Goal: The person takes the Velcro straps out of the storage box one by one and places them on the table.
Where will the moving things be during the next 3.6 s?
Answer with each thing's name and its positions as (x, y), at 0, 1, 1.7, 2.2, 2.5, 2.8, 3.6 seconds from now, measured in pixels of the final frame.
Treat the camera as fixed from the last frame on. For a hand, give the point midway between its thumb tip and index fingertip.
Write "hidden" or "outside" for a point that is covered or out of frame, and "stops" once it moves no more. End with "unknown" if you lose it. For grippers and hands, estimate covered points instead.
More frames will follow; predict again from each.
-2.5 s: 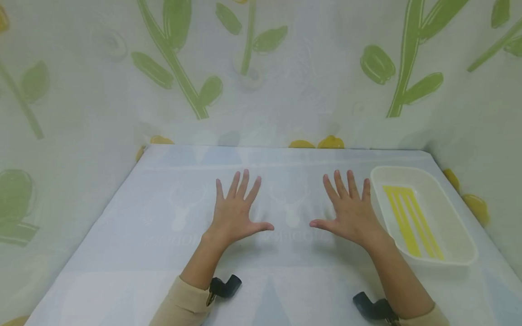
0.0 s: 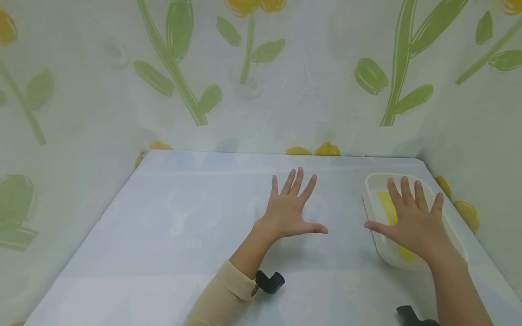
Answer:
white plastic storage box: (412, 220) (412, 220) (412, 220) (413, 221) (412, 221) (409, 220) (400, 218)
left hand: (320, 204) (370, 199) (386, 222) (387, 223) (384, 224) (379, 223) (371, 221)
right hand: (378, 202) (432, 212) (445, 226) (444, 232) (445, 234) (442, 235) (432, 233)

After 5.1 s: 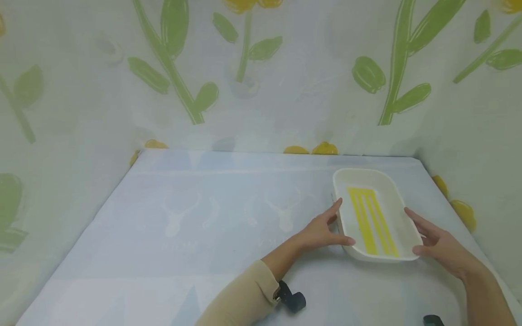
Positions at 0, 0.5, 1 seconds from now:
white plastic storage box: (376, 215) (368, 214) (359, 214)
left hand: (347, 219) (339, 219) (330, 219)
right hand: (406, 228) (397, 226) (388, 225)

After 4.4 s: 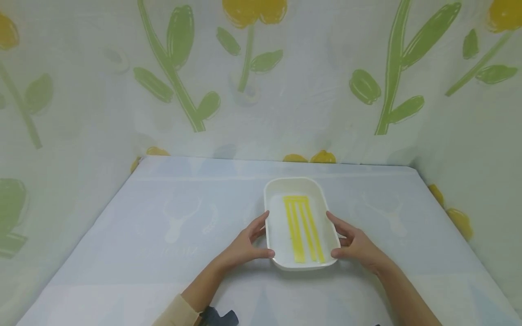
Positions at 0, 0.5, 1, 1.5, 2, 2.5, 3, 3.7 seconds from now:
left hand: (270, 232) (266, 234) (265, 234) (262, 234) (259, 233) (250, 219) (260, 201) (287, 191)

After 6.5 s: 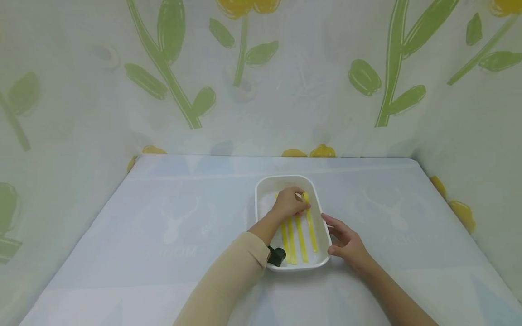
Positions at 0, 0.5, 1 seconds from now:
yellow Velcro strap: (311, 223) (308, 218) (308, 204)
left hand: (307, 200) (311, 194) (309, 178)

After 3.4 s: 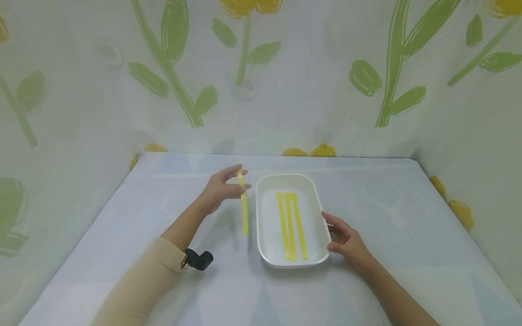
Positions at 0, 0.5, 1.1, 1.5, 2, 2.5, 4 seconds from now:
yellow Velcro strap: (244, 203) (236, 222) (239, 233) stops
left hand: (245, 177) (239, 197) (243, 212) (241, 213) (240, 215) (244, 207) (294, 169)

